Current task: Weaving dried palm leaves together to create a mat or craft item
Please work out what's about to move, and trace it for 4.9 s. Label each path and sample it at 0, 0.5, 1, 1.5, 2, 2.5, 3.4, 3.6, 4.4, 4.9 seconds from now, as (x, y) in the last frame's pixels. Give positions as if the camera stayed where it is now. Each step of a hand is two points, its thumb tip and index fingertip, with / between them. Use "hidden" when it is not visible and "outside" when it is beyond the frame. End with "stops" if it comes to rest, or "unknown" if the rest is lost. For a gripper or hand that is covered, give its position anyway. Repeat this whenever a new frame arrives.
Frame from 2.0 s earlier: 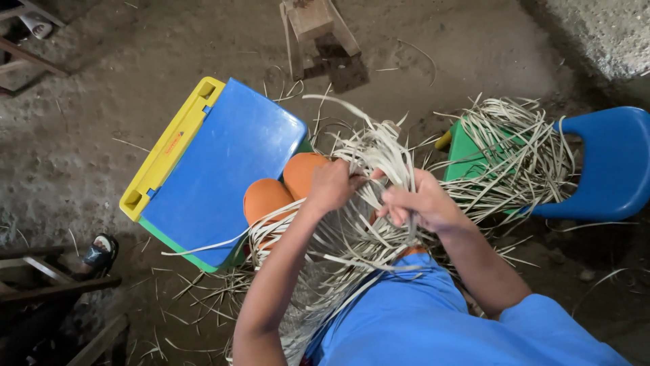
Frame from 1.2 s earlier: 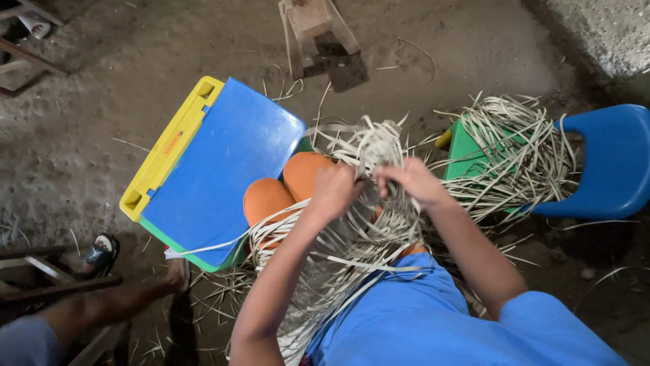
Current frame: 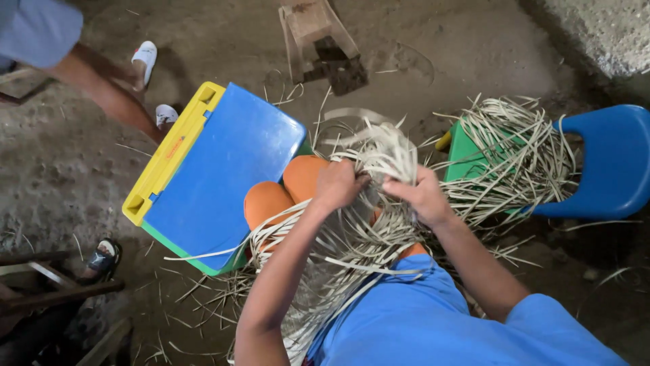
woven palm leaf mat: (340, 245) (339, 245) (340, 246) (340, 245) (340, 245) (341, 246) (333, 236) (333, 232) (343, 244) (338, 242)
left hand: (366, 181)/(352, 183) (364, 179)/(356, 185) (366, 184)/(358, 186) (366, 184)/(359, 183) (362, 177)/(358, 176) (374, 184)/(363, 182) (514, 282)/(520, 281) (514, 242)/(535, 210) (390, 168)/(404, 162) (373, 155)/(390, 145)
right hand: (380, 191)/(383, 180) (373, 192)/(377, 198) (380, 172)/(381, 163) (382, 172)/(375, 166) (380, 186)/(378, 187) (393, 175)/(398, 160) (403, 184)/(409, 175) (402, 189)/(407, 179) (432, 191)/(447, 165) (408, 197)/(412, 204)

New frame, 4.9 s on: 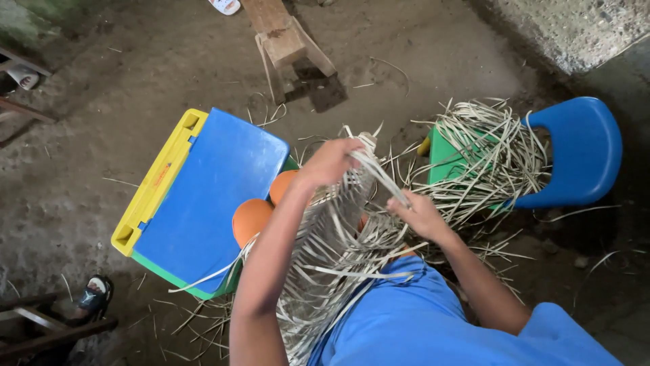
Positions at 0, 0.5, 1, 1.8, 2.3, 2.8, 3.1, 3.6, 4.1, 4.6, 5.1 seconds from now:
left hand: (351, 165)/(367, 154) (394, 176)/(394, 174) (313, 123)/(320, 111) (268, 82)/(271, 77) (412, 188)/(395, 188) (213, 39)/(224, 36) (278, 77)/(283, 69) (361, 127)/(365, 128) (328, 142)/(328, 145) (351, 175)/(347, 180) (345, 177)/(343, 185)
right hand: (391, 203)/(396, 209) (399, 190)/(405, 188) (406, 200)/(415, 212) (410, 198)/(420, 206) (393, 197)/(382, 203) (407, 201)/(408, 212) (404, 200)/(405, 212) (415, 201)/(403, 188) (373, 209)/(373, 208) (362, 198)/(364, 191) (366, 193)/(367, 188)

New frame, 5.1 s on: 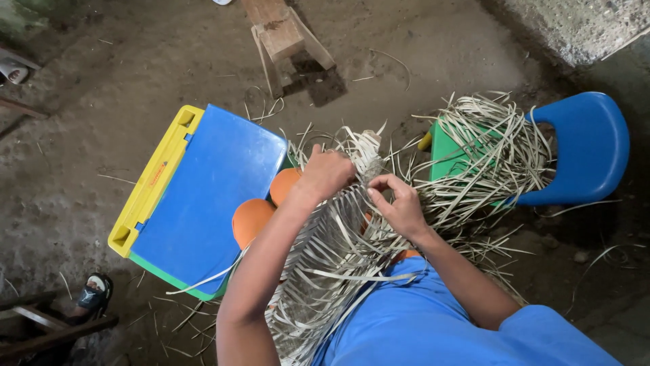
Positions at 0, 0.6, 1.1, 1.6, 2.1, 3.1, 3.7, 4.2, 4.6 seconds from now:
left hand: (345, 174)/(344, 182) (307, 133)/(311, 147) (146, 234)/(139, 229) (244, 244)/(256, 229) (358, 179)/(355, 177) (112, 292)/(109, 281) (296, 196)/(295, 200) (323, 190)/(324, 190) (313, 193)/(319, 192)
right hand: (368, 191)/(369, 186) (362, 179)/(357, 182) (359, 177)/(347, 174) (357, 161)/(346, 131) (368, 178)/(357, 175) (364, 179)/(356, 180) (362, 162)/(357, 157) (357, 166)/(352, 162) (331, 181)/(326, 184)

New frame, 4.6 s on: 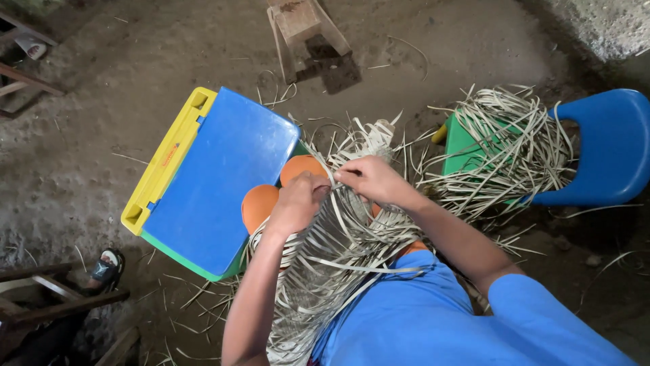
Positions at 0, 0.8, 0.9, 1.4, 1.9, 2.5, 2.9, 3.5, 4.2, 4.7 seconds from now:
left hand: (323, 189)/(330, 189) (325, 188)/(328, 187) (329, 187)/(328, 190) (333, 184)/(333, 190) (333, 192)/(338, 194) (335, 188)/(338, 186) (333, 187)/(336, 190) (334, 181)/(333, 186) (342, 186)/(343, 185) (339, 185)/(345, 185)
right hand: (341, 178)/(337, 181) (344, 200)/(337, 200) (347, 200)/(338, 199) (345, 198)/(343, 198) (345, 168)/(357, 189) (341, 179)/(347, 180) (348, 187)/(349, 183) (363, 189)/(365, 179) (351, 196)/(350, 196) (352, 195)/(353, 192)

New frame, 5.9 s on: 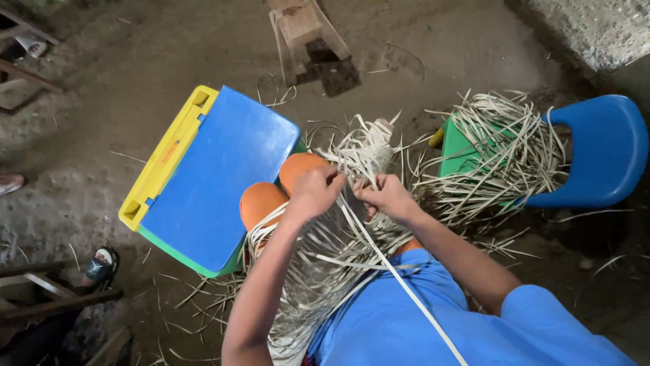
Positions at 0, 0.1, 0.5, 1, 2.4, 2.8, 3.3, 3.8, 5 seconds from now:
left hand: (342, 178)/(333, 190) (345, 179)/(336, 189) (343, 177)/(335, 185) (350, 179)/(343, 184) (354, 180)/(341, 189) (356, 181)/(339, 192) (350, 177)/(341, 188) (354, 179)/(344, 189) (355, 185)/(346, 191)
right hand: (354, 196)/(359, 195) (354, 195)/(358, 195) (366, 183)/(364, 178) (354, 197)/(359, 202) (362, 197)/(365, 198) (356, 201)/(358, 194) (367, 191)/(366, 186) (360, 193)/(367, 197) (368, 171)/(368, 171)

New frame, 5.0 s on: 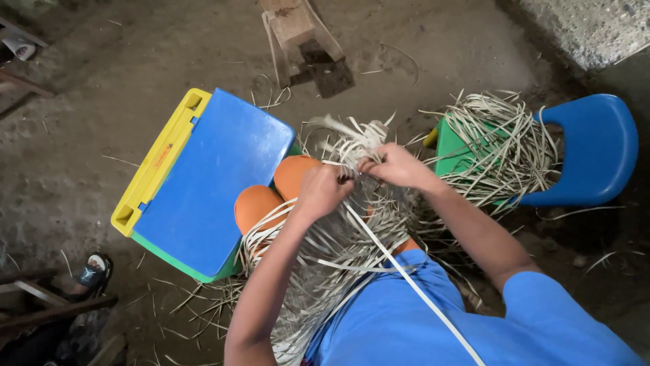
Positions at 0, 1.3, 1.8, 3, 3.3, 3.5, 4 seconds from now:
left hand: (352, 184)/(343, 190) (354, 179)/(347, 186) (354, 179)/(348, 185) (354, 178)/(350, 181) stops
right hand: (364, 170)/(364, 169) (369, 195)/(374, 200) (364, 191)/(366, 193) (370, 192)/(375, 193) (368, 191)/(370, 186) (378, 179)/(384, 168) (367, 188)/(370, 192)

